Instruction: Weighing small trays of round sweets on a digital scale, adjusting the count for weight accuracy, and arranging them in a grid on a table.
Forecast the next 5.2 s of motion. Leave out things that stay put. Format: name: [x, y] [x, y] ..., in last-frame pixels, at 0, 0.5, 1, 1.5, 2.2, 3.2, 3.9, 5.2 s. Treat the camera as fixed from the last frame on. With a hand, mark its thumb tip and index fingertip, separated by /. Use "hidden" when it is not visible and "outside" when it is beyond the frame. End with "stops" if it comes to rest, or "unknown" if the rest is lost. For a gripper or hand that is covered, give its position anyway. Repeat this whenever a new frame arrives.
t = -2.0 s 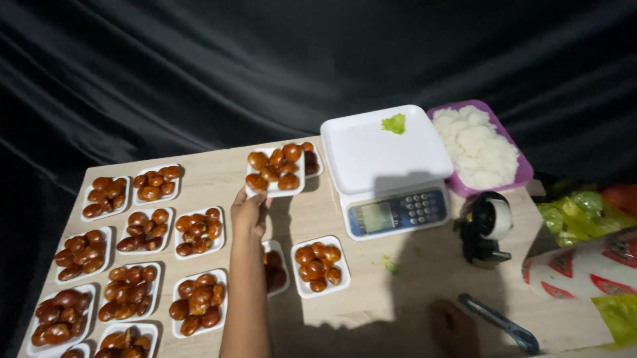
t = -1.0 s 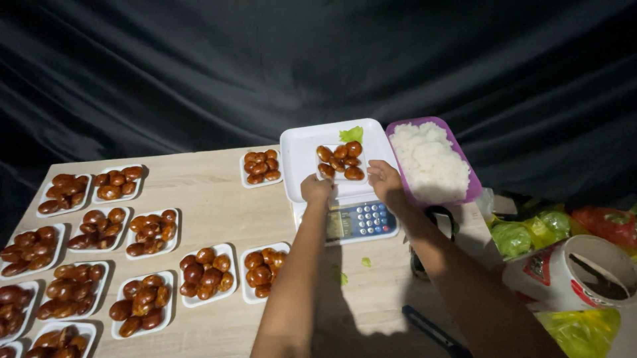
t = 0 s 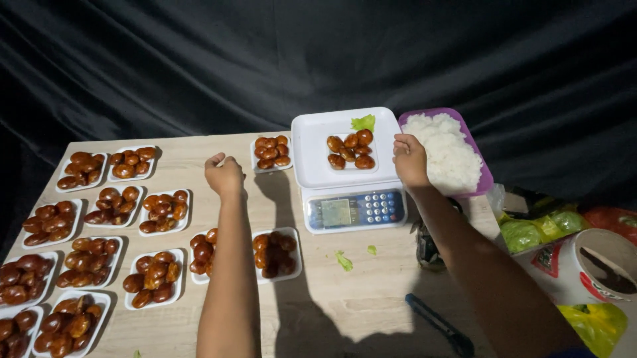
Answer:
white tray of brown sweets: [350, 152] [350, 152] [353, 155] [270, 141] [232, 161] [223, 157] stops
white tray of brown sweets: [164, 212] [164, 212] [164, 212] [164, 212] [164, 212] [186, 210] [337, 156] [347, 155]
left hand: [230, 162]/[223, 158] [324, 156]/[319, 148] [339, 165]/[335, 157] [256, 154]/[257, 143] [218, 172]/[219, 165] [174, 201]/[166, 202] [320, 146]/[314, 145] [275, 146]/[273, 141]
right hand: [399, 149]/[396, 137] [381, 153]/[383, 141] [379, 157]/[380, 149] [299, 141]/[301, 135] [252, 159]/[262, 161] [209, 198]/[219, 194] [354, 146]/[359, 142] [387, 137]/[390, 131]

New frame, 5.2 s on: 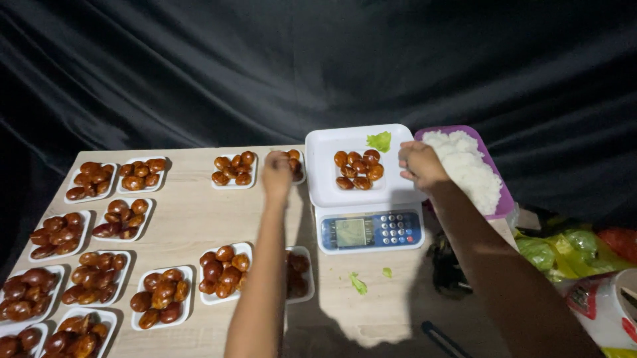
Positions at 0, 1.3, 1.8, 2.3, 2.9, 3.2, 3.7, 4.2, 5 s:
white tray of brown sweets: [358, 170] [274, 200] [282, 208] [284, 206] [280, 201] stops
white tray of brown sweets: [296, 274] [296, 274] [296, 274] [296, 274] [296, 274] [288, 270] [289, 272] [318, 217] [359, 168]
left hand: [284, 159]/[282, 154] [251, 198]/[251, 199] [268, 208]/[265, 208] [269, 219]/[267, 218] [267, 215]/[268, 213] [271, 250]/[268, 240] [279, 255]/[272, 244] [302, 198]/[293, 187] [318, 149]/[315, 143]
right hand: [401, 153]/[403, 147] [294, 203]/[300, 193] [302, 210]/[314, 196] [304, 241]/[310, 215] [331, 269]/[328, 258] [322, 271]/[321, 260] [315, 271]/[309, 265] [348, 214]/[341, 207] [398, 158]/[403, 153]

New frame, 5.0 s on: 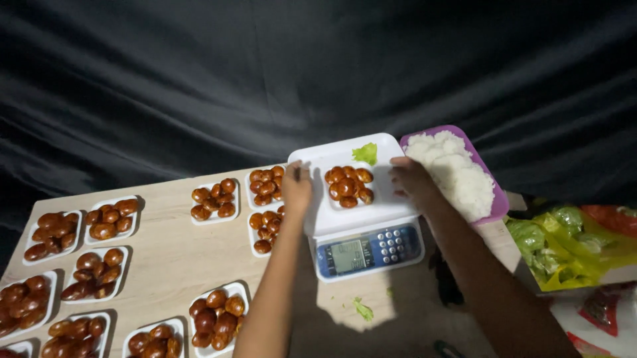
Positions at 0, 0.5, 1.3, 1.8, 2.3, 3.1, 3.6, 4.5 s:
white tray of brown sweets: [349, 186] [349, 186] [348, 187] [241, 227] [230, 244] [214, 249] stops
white tray of brown sweets: [218, 318] [218, 318] [218, 318] [218, 318] [218, 318] [220, 315] [220, 314] [298, 230]
left hand: [303, 168]/[299, 161] [259, 170]/[256, 161] [333, 178]/[323, 176] [224, 213]/[220, 214] [220, 233]/[219, 233] [215, 295]/[212, 279] [207, 316]/[207, 309] [268, 218]/[271, 210]
right hand: [389, 170]/[392, 161] [407, 165]/[406, 157] [366, 167]/[370, 159] [258, 210]/[262, 200] [246, 231]/[252, 221] [250, 294]/[249, 288] [257, 297]/[248, 280] [327, 224]/[326, 213]

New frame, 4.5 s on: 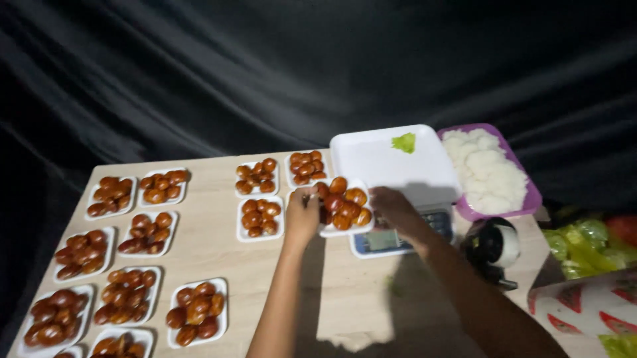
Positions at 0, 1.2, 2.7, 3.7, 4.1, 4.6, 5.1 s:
white tray of brown sweets: [343, 206] [385, 177] [255, 191] [220, 208] [218, 204] [214, 190] [214, 190]
left hand: [312, 195]/[314, 188] [307, 168]/[306, 161] [227, 186]/[225, 186] [196, 209]/[198, 209] [205, 209]/[201, 214] [181, 215]/[178, 211] [188, 307]/[186, 299]
right hand: [370, 203]/[367, 195] [421, 161]/[418, 156] [277, 190]/[279, 179] [237, 208]/[237, 200] [237, 223]/[237, 217] [242, 248]/[240, 243] [240, 294]/[237, 290]

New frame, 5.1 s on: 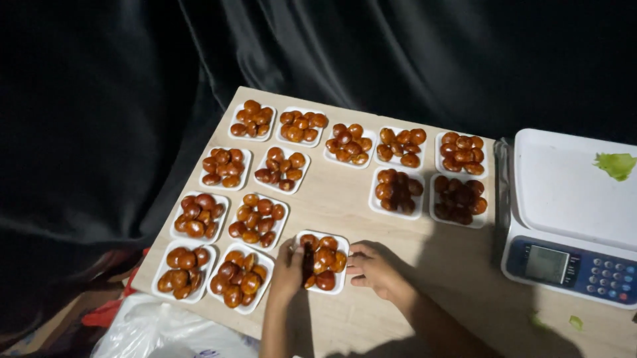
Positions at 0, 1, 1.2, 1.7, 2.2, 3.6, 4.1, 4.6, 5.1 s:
white tray of brown sweets: [320, 262] [564, 232] [588, 210] [563, 197] [556, 196] [369, 191] [344, 194] stops
left hand: [297, 250]/[293, 239] [543, 202]/[518, 186] [568, 185]/[539, 171] [552, 177]/[525, 166] [540, 154]/[516, 144] [347, 168]/[336, 171] [324, 173]/[320, 173] [243, 222]/[245, 216] [233, 256]/[231, 248]
right hand: [352, 258]/[346, 252] [586, 219]/[570, 215] [617, 202]/[606, 198] [592, 187]/[590, 182] [632, 182]/[631, 174] [379, 188]/[382, 178] [353, 192]/[354, 183] [329, 241]/[329, 226] [275, 296]/[272, 289]

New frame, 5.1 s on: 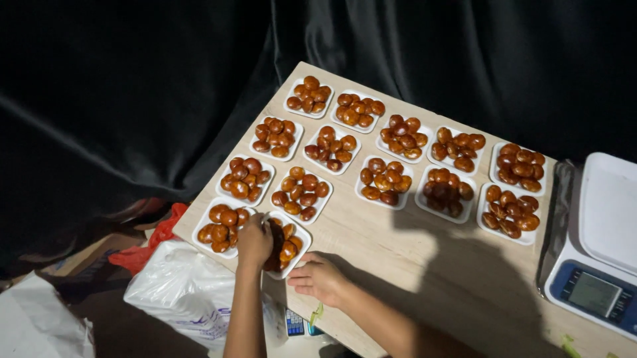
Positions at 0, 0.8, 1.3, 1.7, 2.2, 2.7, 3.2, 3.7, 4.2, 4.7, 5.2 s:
white tray of brown sweets: [280, 245] [358, 263] [597, 234] [600, 231] [617, 228] [617, 228] [632, 227] [625, 216] [455, 253] [473, 262] [487, 268]
left hand: [265, 222]/[263, 215] [328, 240]/[333, 238] [557, 205]/[540, 202] [570, 206]/[552, 204] [542, 159]/[532, 153] [564, 194]/[552, 184] [611, 210]/[587, 202] [612, 196]/[574, 181] [446, 238]/[432, 224] [463, 258]/[453, 240] [292, 183]/[287, 177]
right hand: [300, 268]/[297, 261] [376, 280]/[375, 263] [621, 252]/[614, 242] outside/[625, 244] outside outside outside outside [475, 251]/[475, 241] [496, 260]/[500, 252] [340, 222]/[343, 214]

